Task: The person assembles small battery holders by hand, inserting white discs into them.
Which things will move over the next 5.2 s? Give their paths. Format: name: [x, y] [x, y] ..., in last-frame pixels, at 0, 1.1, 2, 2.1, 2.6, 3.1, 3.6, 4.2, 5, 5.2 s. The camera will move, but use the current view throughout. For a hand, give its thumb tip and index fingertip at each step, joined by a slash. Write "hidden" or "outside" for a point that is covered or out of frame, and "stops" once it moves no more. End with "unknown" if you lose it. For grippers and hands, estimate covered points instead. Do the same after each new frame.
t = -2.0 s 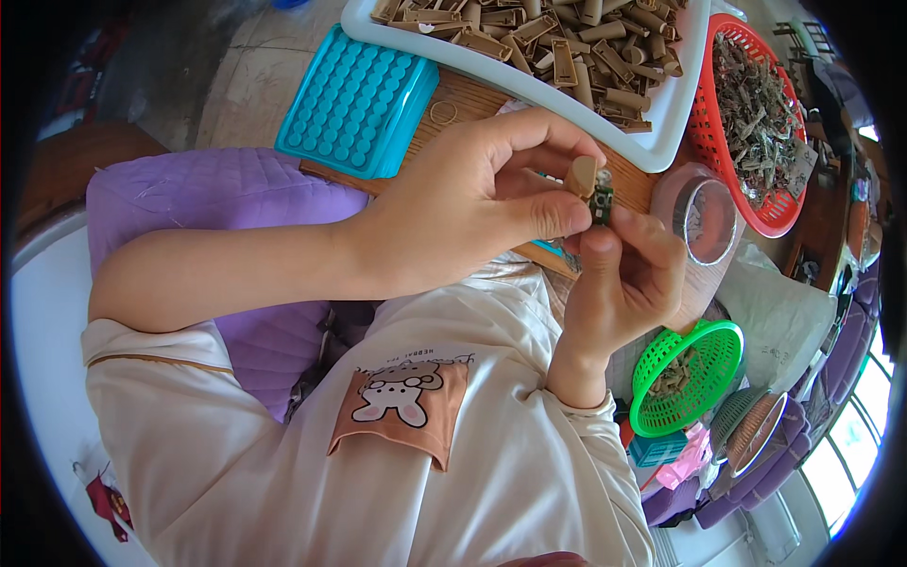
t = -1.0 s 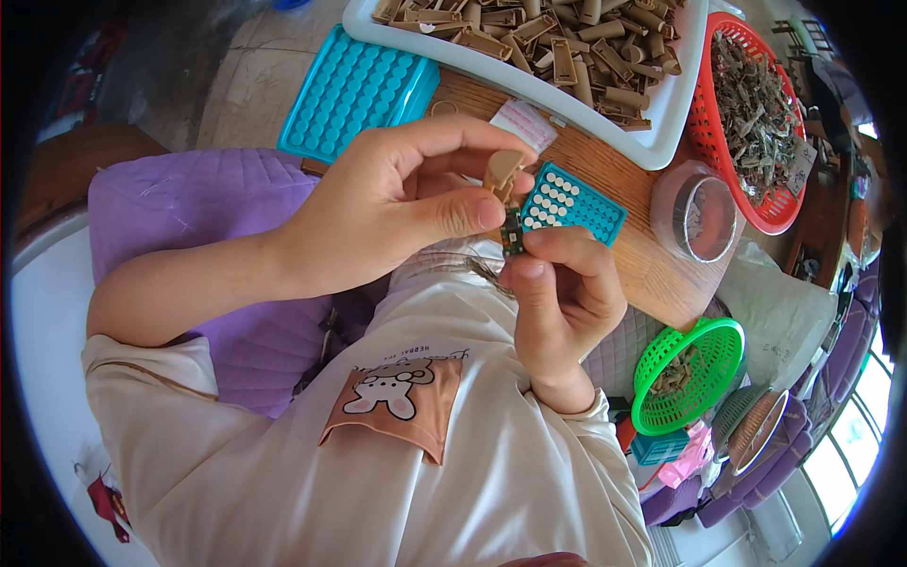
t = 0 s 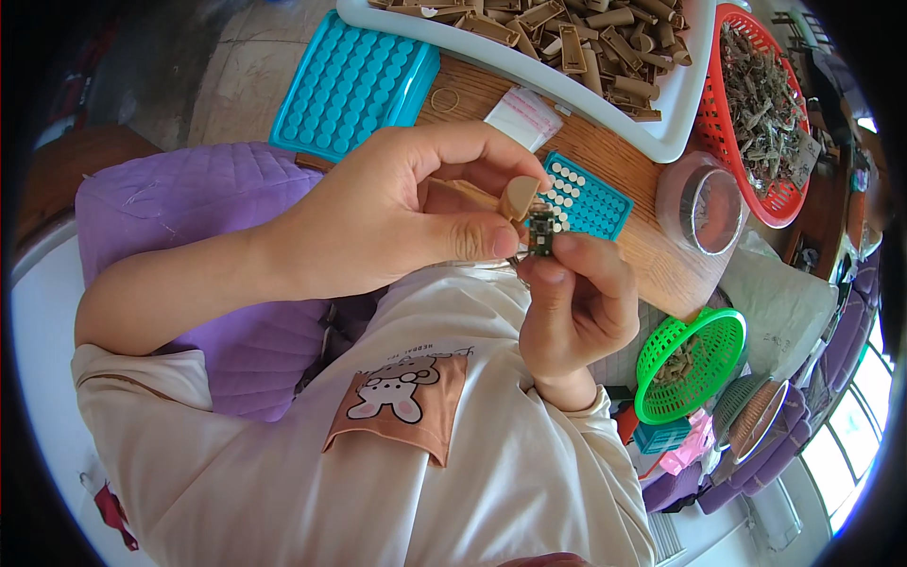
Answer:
brown plastic holder shell: [516, 198] [514, 169] [488, 158] [486, 158] [480, 147] [475, 141] [479, 142] [508, 172] [478, 225] [482, 226]
small circuit board with wire bundle: [540, 232] [507, 176] [484, 132] [483, 131] [477, 119] [471, 112] [476, 108] [481, 149] [485, 196] [490, 198]
left hand: [524, 260]/[537, 184] [510, 214]/[531, 155] [500, 152]/[519, 122] [501, 150]/[518, 120] [491, 130]/[512, 106] [485, 119]/[512, 99] [481, 108]/[507, 102] [510, 207]/[524, 168] [497, 213]/[508, 192] [501, 223]/[514, 194]
right hand: [525, 262]/[554, 249] [500, 226]/[522, 200] [490, 213]/[529, 173] [491, 208]/[526, 170] [482, 198]/[510, 154] [469, 203]/[501, 138] [468, 199]/[498, 134] [470, 202]/[498, 143] [574, 229]/[578, 221] [576, 225]/[582, 219]

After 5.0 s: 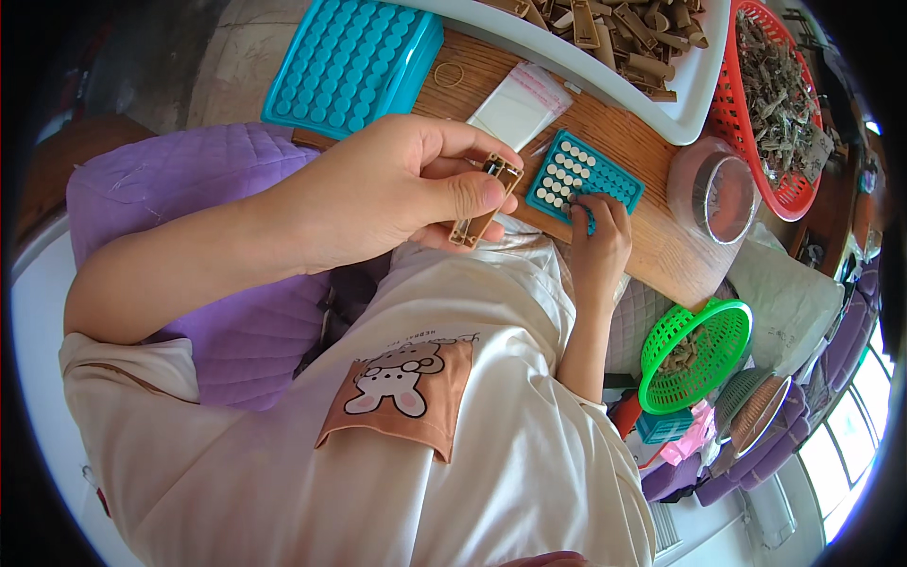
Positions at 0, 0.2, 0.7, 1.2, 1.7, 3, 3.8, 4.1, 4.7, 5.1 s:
brown plastic holder shell: [483, 203] [488, 203] [479, 203] [482, 199] [494, 205] [483, 182] [482, 189] [499, 219] [506, 177] [485, 140]
small circuit board with wire bundle: [492, 172] [497, 174] [488, 175] [486, 178] [491, 200] [486, 164] hidden hidden [500, 176] [486, 116]
white disc button cell: hidden hidden hidden hidden [543, 228] [494, 172] hidden hidden hidden hidden
left hand: [505, 189]/[516, 168] [509, 201]/[522, 170] [494, 199]/[511, 178] [490, 198]/[511, 185] [497, 226]/[518, 195] [491, 188]/[510, 167] [462, 208]/[483, 183] [484, 243]/[502, 226] [497, 202]/[517, 179] [476, 115]/[510, 102]
right hand: [583, 211]/[587, 203] [584, 207]/[591, 201] [506, 225]/[526, 201] [575, 221]/[583, 212] [543, 225]/[565, 220] [604, 167]/[611, 160] [497, 204]/[521, 183] [561, 135]/[561, 80] [584, 1]/outside [702, 113]/[695, 96]

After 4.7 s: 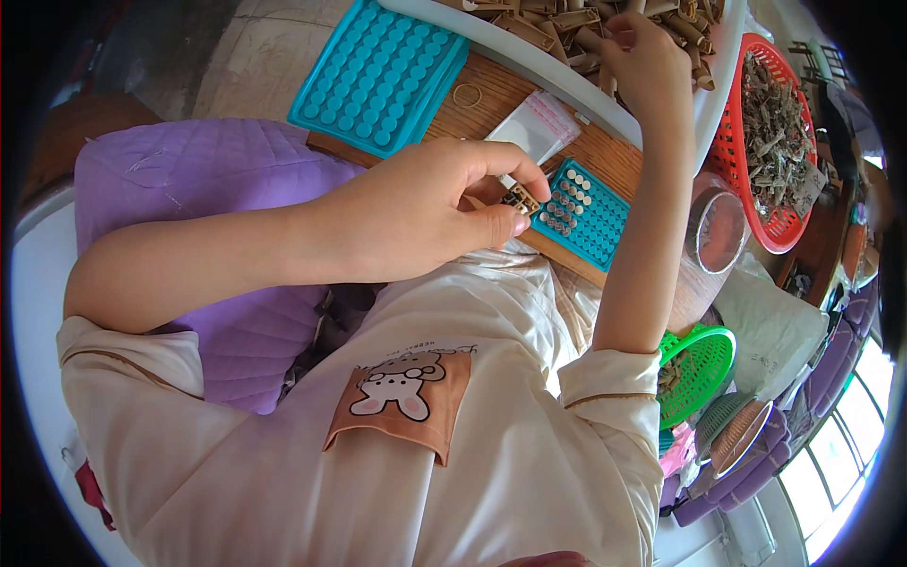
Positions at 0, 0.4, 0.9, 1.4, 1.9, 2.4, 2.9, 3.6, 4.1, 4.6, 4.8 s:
brown plastic holder shell: [520, 201] [504, 166] [514, 161] [530, 152] [539, 159] [539, 170] [545, 206] [494, 187] [514, 225] [512, 214] [515, 207]
small circuit board with wire bundle: [514, 200] [507, 143] [522, 147] hidden hidden hidden hidden hidden hidden hidden hidden
brown plastic cover shell: hidden [677, 139] [690, 176] [548, 172] [559, 182] [562, 185] [541, 226] [501, 193] [521, 230] [518, 219] [521, 212]
left hand: [512, 224]/[529, 204] [500, 143]/[529, 132] [510, 149]/[534, 125] [541, 181]/[552, 131] [539, 191]/[555, 137] [540, 198]/[556, 148] [557, 272]/[550, 184] [530, 138]/[529, 169] [522, 224]/[539, 211] [526, 212]/[534, 187] [527, 195]/[538, 175]
right hand: [600, 36]/[611, 22] [700, 148]/[694, 131] [683, 195]/[697, 186] [517, 210]/[544, 175] [511, 216]/[545, 186] [506, 221]/[543, 201] [448, 222]/[474, 194] [569, 259]/[562, 240] [706, 212]/[706, 202] [723, 221]/[720, 221] [728, 226]/[726, 224]

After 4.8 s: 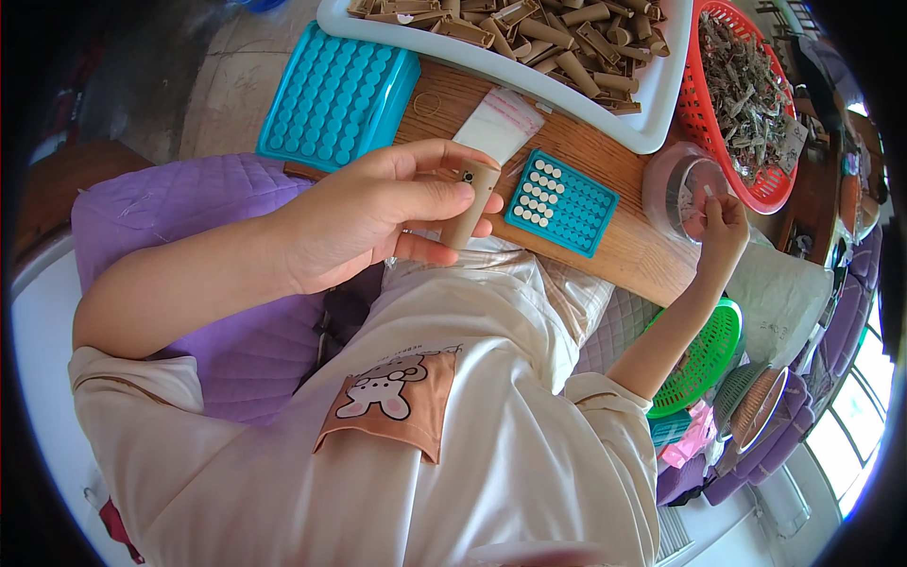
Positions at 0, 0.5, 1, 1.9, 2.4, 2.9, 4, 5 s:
brown plastic holder shell: [469, 204] [475, 207] [481, 220] [475, 226] [455, 212] [462, 197] hidden hidden
brown plastic cover shell: [476, 208] [482, 211] [489, 224] [482, 230] [462, 214] [469, 200] hidden hidden
clear plastic pull tab: [709, 193] [688, 184] [539, 215] [513, 218] [482, 187] [493, 176] hidden hidden
left hand: [475, 190]/[493, 170] [474, 189]/[502, 169] [483, 211]/[502, 182] [475, 189]/[501, 182] [451, 174]/[473, 187] [458, 154]/[481, 178] [461, 184]/[467, 181] [468, 180]/[476, 145]
right hand: [714, 197]/[712, 196] [692, 191]/[696, 182] [528, 217]/[546, 210] [525, 215]/[534, 213] [488, 189]/[490, 182] [499, 178]/[502, 175] [731, 381]/[731, 376] [654, 76]/[639, 71]

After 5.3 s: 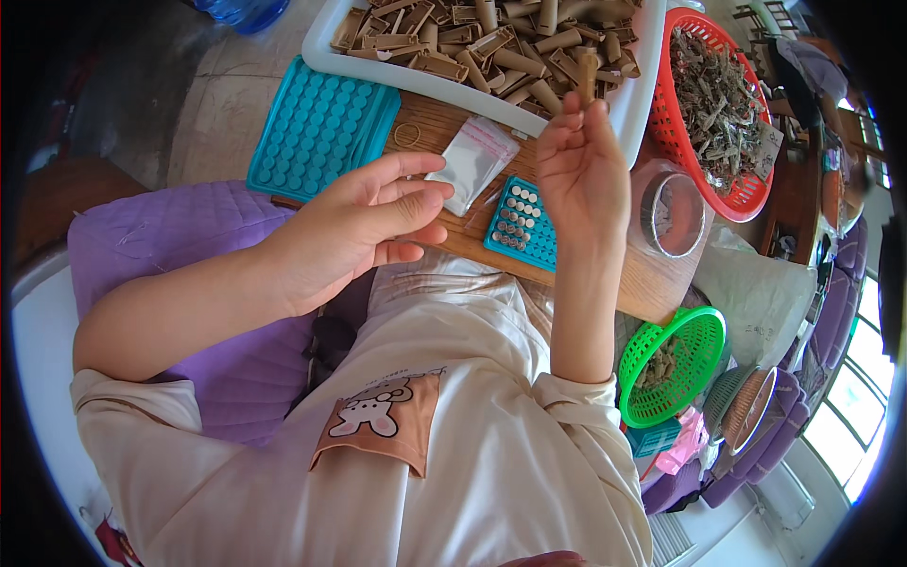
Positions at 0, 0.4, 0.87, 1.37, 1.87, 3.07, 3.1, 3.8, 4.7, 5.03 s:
brown plastic holder shell: [587, 78] [448, 166] [414, 220] [416, 231] hidden [393, 233] [394, 233] [414, 237] [435, 203] [445, 223]
small circuit board with wire bundle: hidden hidden hidden hidden [456, 207] [461, 249] [461, 250] [463, 286] [492, 252] [468, 238]
left hand: [437, 191]/[440, 164] [418, 164]/[427, 142] [411, 177]/[432, 180] [422, 205]/[442, 206] [433, 180]/[447, 203] [436, 274]/[449, 233] [437, 276]/[448, 233] [441, 308]/[460, 241] [433, 220]/[470, 196] [455, 275]/[473, 198]
right hand: [597, 107]/[582, 101] [493, 187]/[476, 187] [716, 149]/[723, 145] [764, 153]/[769, 148] [488, 265]/[485, 245] [477, 252]/[495, 239] [478, 253]/[496, 240] [480, 282]/[482, 253] [482, 267]/[507, 241] [454, 259]/[486, 251]

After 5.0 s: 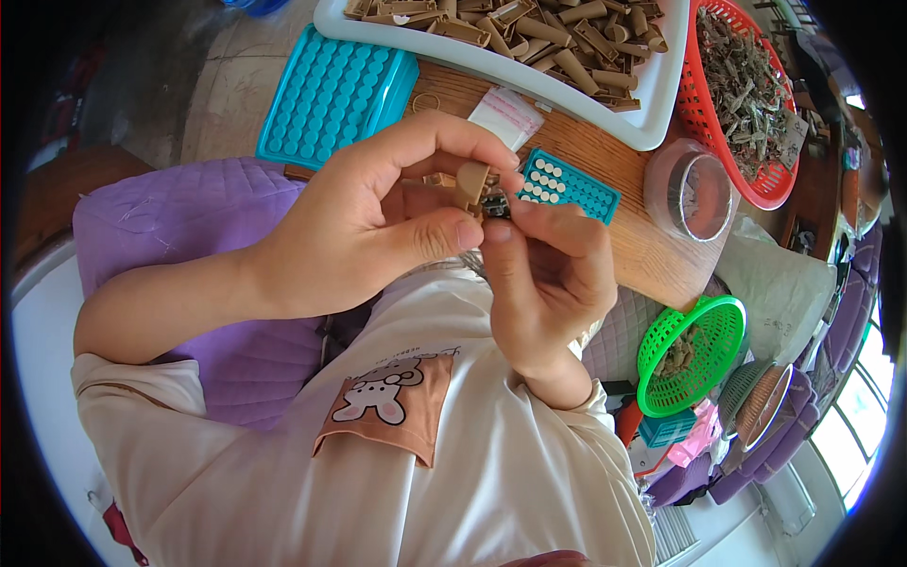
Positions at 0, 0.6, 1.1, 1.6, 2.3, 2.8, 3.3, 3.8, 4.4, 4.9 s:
brown plastic holder shell: [471, 186] [458, 146] [436, 141] [438, 149] [443, 188] [448, 214] [453, 205] [455, 219] [468, 221] [459, 247]
small circuit board with wire bundle: [495, 206] [455, 151] [427, 121] [432, 128] [442, 162] [451, 191] [453, 193] [448, 208] [462, 217] [458, 249]
white disc button cell: hidden hidden hidden hidden hidden hidden hidden hidden [505, 242] [465, 254]
left hand: [481, 242]/[501, 160] [467, 193]/[487, 107] [438, 124]/[461, 98] [425, 116]/[457, 100] [455, 170]/[467, 147] [460, 209]/[476, 180] [465, 217]/[482, 189] [446, 220]/[476, 223] [464, 233]/[486, 210] [444, 262]/[457, 246]
right hand: [479, 228]/[514, 219] [455, 216]/[468, 182] [443, 192]/[483, 147] [452, 212]/[514, 135] [536, 189]/[542, 167] [569, 190]/[573, 186] [471, 230]/[483, 215] [560, 205]/[567, 192] [504, 237]/[521, 229] [460, 270]/[483, 209]

